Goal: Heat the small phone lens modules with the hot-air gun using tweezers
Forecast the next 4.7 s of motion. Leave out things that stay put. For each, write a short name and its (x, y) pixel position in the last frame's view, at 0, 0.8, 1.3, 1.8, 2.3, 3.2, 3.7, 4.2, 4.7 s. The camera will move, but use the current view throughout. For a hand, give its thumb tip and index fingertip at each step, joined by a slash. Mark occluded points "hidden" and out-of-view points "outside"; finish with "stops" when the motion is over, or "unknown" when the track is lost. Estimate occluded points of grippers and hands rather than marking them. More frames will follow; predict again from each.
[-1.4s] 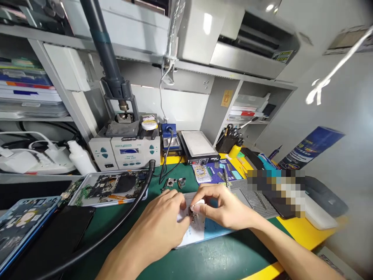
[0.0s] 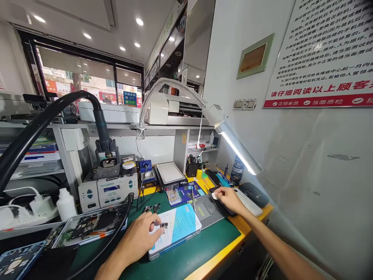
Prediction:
long metal tweezers: hidden hidden hidden (209, 176) (170, 186) (176, 194) stops
small white wipe: (214, 196) (197, 189) stops
right hand: (211, 193)/(212, 190) (210, 196)/(212, 193) (206, 196)/(208, 193) (212, 176)/(202, 180) (168, 179)/(169, 188) (171, 192)/(173, 201) stops

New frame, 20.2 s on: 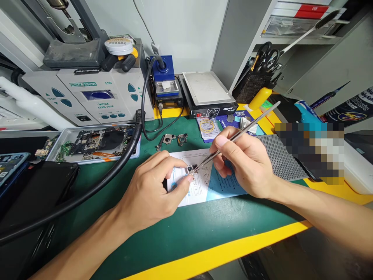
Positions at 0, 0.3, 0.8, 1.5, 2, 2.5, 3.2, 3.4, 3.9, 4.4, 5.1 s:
long metal tweezers: (236, 136) (237, 136) (239, 134) (241, 134) (240, 134) (241, 134) (242, 134) (242, 135) (243, 134) (246, 133) (248, 132)
right hand: (216, 138)/(219, 152) (217, 137)/(219, 154) (221, 132)/(223, 150) (221, 130)/(222, 149) (221, 132)/(222, 150) (222, 132)/(222, 150) (221, 132)/(224, 150) (220, 133)/(224, 150) (222, 134)/(224, 151) (225, 132)/(227, 151) (228, 130)/(228, 150)

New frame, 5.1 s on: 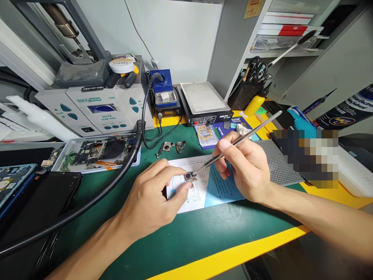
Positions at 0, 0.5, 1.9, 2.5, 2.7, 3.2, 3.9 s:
long metal tweezers: (238, 142) (239, 142) (243, 138) (231, 146) (231, 147) (230, 149) (229, 154)
left hand: (183, 183)/(186, 177) (183, 183)/(186, 177) (183, 183)/(186, 176) (183, 183)/(186, 178) (183, 184)/(186, 179) (182, 184)/(186, 177) (189, 190)/(186, 183)
right hand: (220, 140)/(222, 157) (220, 141)/(221, 159) (226, 136)/(225, 156) (216, 147)/(220, 167) (214, 147)/(220, 172) (203, 155)/(212, 178) (210, 157)/(214, 167)

